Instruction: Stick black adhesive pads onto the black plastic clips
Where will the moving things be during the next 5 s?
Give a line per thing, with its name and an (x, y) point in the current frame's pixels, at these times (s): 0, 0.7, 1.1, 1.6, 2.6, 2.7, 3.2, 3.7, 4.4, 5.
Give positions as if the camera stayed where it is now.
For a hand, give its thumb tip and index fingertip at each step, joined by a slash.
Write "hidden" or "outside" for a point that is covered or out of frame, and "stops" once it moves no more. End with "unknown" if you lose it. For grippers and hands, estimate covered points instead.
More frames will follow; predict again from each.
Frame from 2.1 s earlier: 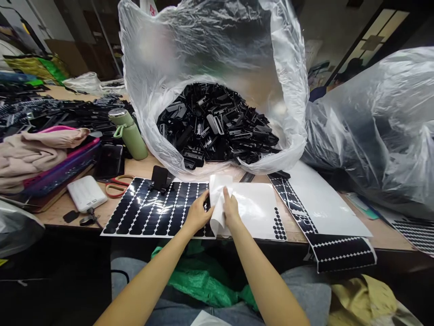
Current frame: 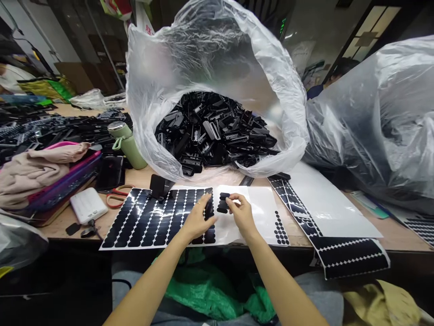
strip of black adhesive pads: (223, 202) (242, 217) (241, 225) (228, 251) (228, 255) (229, 256) (229, 257) (231, 257) (234, 260) (237, 262)
black plastic clip: hidden (202, 165) (220, 219) (233, 231) (235, 237) (236, 237) (237, 240) (238, 239) (242, 241) (240, 243)
left hand: (214, 211)/(210, 191) (206, 164)/(205, 159) (219, 211)/(227, 216) (229, 223)/(232, 231) (234, 230)/(234, 238) (234, 231)/(234, 238) (235, 232)/(234, 239) (234, 233)/(234, 240) (238, 231)/(241, 240) (239, 235)/(239, 240)
right hand: (228, 198)/(229, 198) (245, 208)/(250, 213) (245, 217)/(247, 222) (231, 237)/(233, 245) (233, 242)/(234, 250) (232, 242)/(235, 251) (232, 243)/(237, 253) (234, 241)/(237, 252) (278, 228)/(279, 232) (252, 235)/(250, 242)

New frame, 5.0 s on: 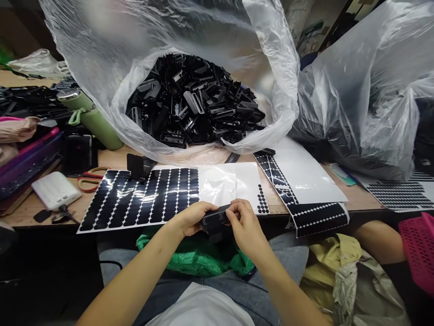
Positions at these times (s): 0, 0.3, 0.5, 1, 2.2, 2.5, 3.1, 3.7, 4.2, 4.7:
strip of black adhesive pads: (216, 235) (216, 236) (216, 237) (214, 223) (240, 214) (223, 210) (221, 221) (224, 223) (223, 223) (218, 216)
black plastic clip: (219, 217) (219, 219) (219, 219) (219, 206) hidden hidden hidden hidden hidden hidden
black plastic clip: (233, 158) (233, 158) (233, 158) (233, 158) (227, 152) (229, 192) (230, 203) (233, 206) (233, 206) (226, 204)
left hand: (219, 210)/(218, 215) (218, 212)/(217, 218) (218, 212)/(217, 218) (222, 204)/(219, 213) (232, 159)/(227, 154) (228, 186)/(227, 191) (227, 198)/(227, 203) (230, 200)/(229, 206) (229, 202)/(229, 207) (222, 198)/(230, 206)
right hand: (230, 209)/(228, 215) (229, 212)/(228, 219) (228, 212)/(227, 217) (221, 220)/(219, 225) (251, 206)/(254, 215) (231, 199)/(231, 207) (226, 209)/(227, 214) (230, 211)/(229, 216) (229, 211)/(230, 215) (258, 185)/(259, 186)

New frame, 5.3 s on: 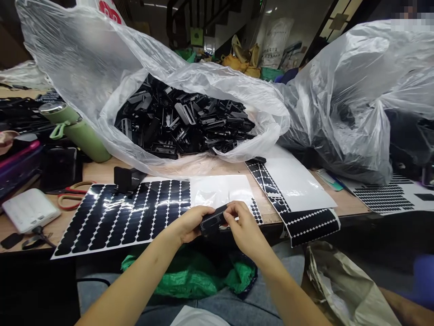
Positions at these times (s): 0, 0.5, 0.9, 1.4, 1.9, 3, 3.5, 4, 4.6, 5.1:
strip of black adhesive pads: (214, 234) (216, 235) (217, 231) (250, 194) (265, 162) (228, 208) (225, 220) (226, 222) stops
black plastic clip: (256, 161) (256, 161) (256, 161) (256, 161) (257, 159) (206, 211) (209, 217) stops
left hand: (216, 211)/(218, 217) (217, 213)/(217, 218) (219, 210)/(219, 220) (216, 248)/(216, 237) (224, 222)/(223, 224) (196, 209)/(202, 202) (198, 214)/(205, 208) (200, 216)/(207, 211) (201, 219)/(207, 213) (199, 214)/(204, 210)
right hand: (227, 213)/(225, 218) (226, 216)/(225, 220) (221, 223)/(224, 226) (251, 197)/(257, 190) (264, 164)/(275, 150) (234, 202)/(237, 202) (229, 212)/(233, 219) unknown

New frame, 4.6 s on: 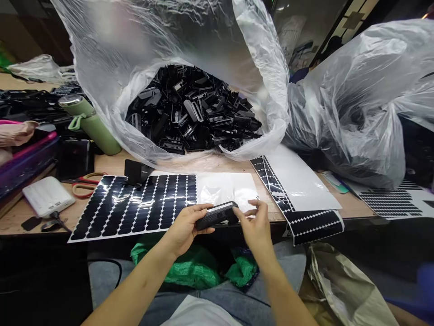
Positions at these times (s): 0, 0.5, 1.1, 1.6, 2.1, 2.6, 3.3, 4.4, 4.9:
strip of black adhesive pads: (232, 218) (231, 218) (231, 216) (232, 214) (220, 231) (220, 228) (221, 210) (206, 223) (206, 228)
black plastic clip: (216, 216) (215, 213) (215, 215) (217, 210) (212, 233) hidden hidden hidden hidden
black plastic clip: hidden hidden hidden hidden hidden hidden (212, 202) (214, 212) (216, 214)
left hand: (209, 210)/(215, 206) (207, 207)/(212, 203) (210, 209)/(215, 205) (210, 206)/(215, 202) (212, 231)/(214, 224) (174, 148)/(179, 148) (213, 193)/(219, 201) (216, 205)/(215, 213) (219, 205)/(215, 213)
right hand: (244, 205)/(249, 203) (257, 196)/(258, 199) (226, 209)/(224, 214) (237, 203)/(240, 208) (229, 231)/(230, 238) (229, 228)/(232, 236) (229, 205)/(232, 212) (217, 219)/(217, 227) (215, 219)/(217, 225)

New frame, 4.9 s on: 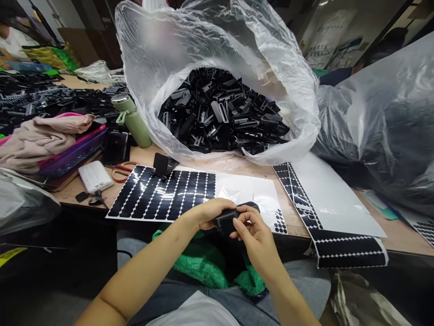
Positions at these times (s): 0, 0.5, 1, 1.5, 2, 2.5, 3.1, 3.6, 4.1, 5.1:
strip of black adhesive pads: (227, 226) (227, 231) (227, 230) (228, 230) (227, 233) (226, 234) hidden hidden hidden (223, 234)
black plastic clip: (237, 215) (237, 221) (237, 220) (237, 220) (237, 222) (238, 223) (233, 223) (234, 227) (229, 226) hidden
left hand: (240, 206)/(235, 214) (240, 210)/(234, 217) (240, 211)/(234, 218) (241, 212)/(235, 218) (241, 214)/(234, 220) (241, 213)/(236, 220) (234, 212)/(239, 225) (238, 216)/(239, 227) (236, 212)/(235, 222) (224, 222)/(220, 221)
right hand: (237, 219)/(238, 226) (237, 222)/(238, 230) (237, 223)/(237, 230) (237, 223)/(237, 230) (236, 225)/(237, 233) (234, 225)/(235, 231) (277, 222)/(277, 225) (245, 220)/(243, 226) (242, 219)/(240, 224) (236, 233)/(238, 243)

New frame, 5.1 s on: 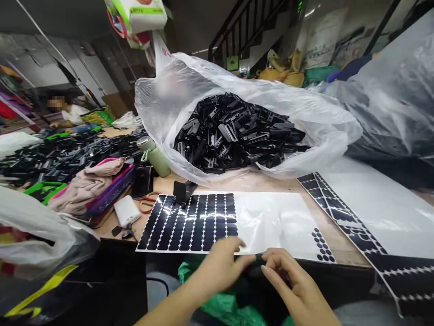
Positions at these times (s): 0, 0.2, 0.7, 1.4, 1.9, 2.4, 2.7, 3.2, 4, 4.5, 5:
strip of black adhesive pads: (254, 268) (260, 268) (271, 259) (287, 247) (262, 261) (263, 263) (263, 264) hidden hidden hidden hidden
black plastic clip: hidden hidden hidden (256, 226) (272, 252) (275, 254) (275, 254) (271, 254) (273, 262) (274, 284) hidden
left hand: (254, 252)/(249, 249) (221, 171)/(219, 173) (215, 171)/(214, 166) (253, 216)/(265, 224) (271, 241)/(278, 255) (272, 243)/(280, 256) (274, 244)/(281, 256) (271, 244)/(281, 262) (275, 248)/(284, 269) (276, 271)/(283, 290) (260, 249)/(259, 227)

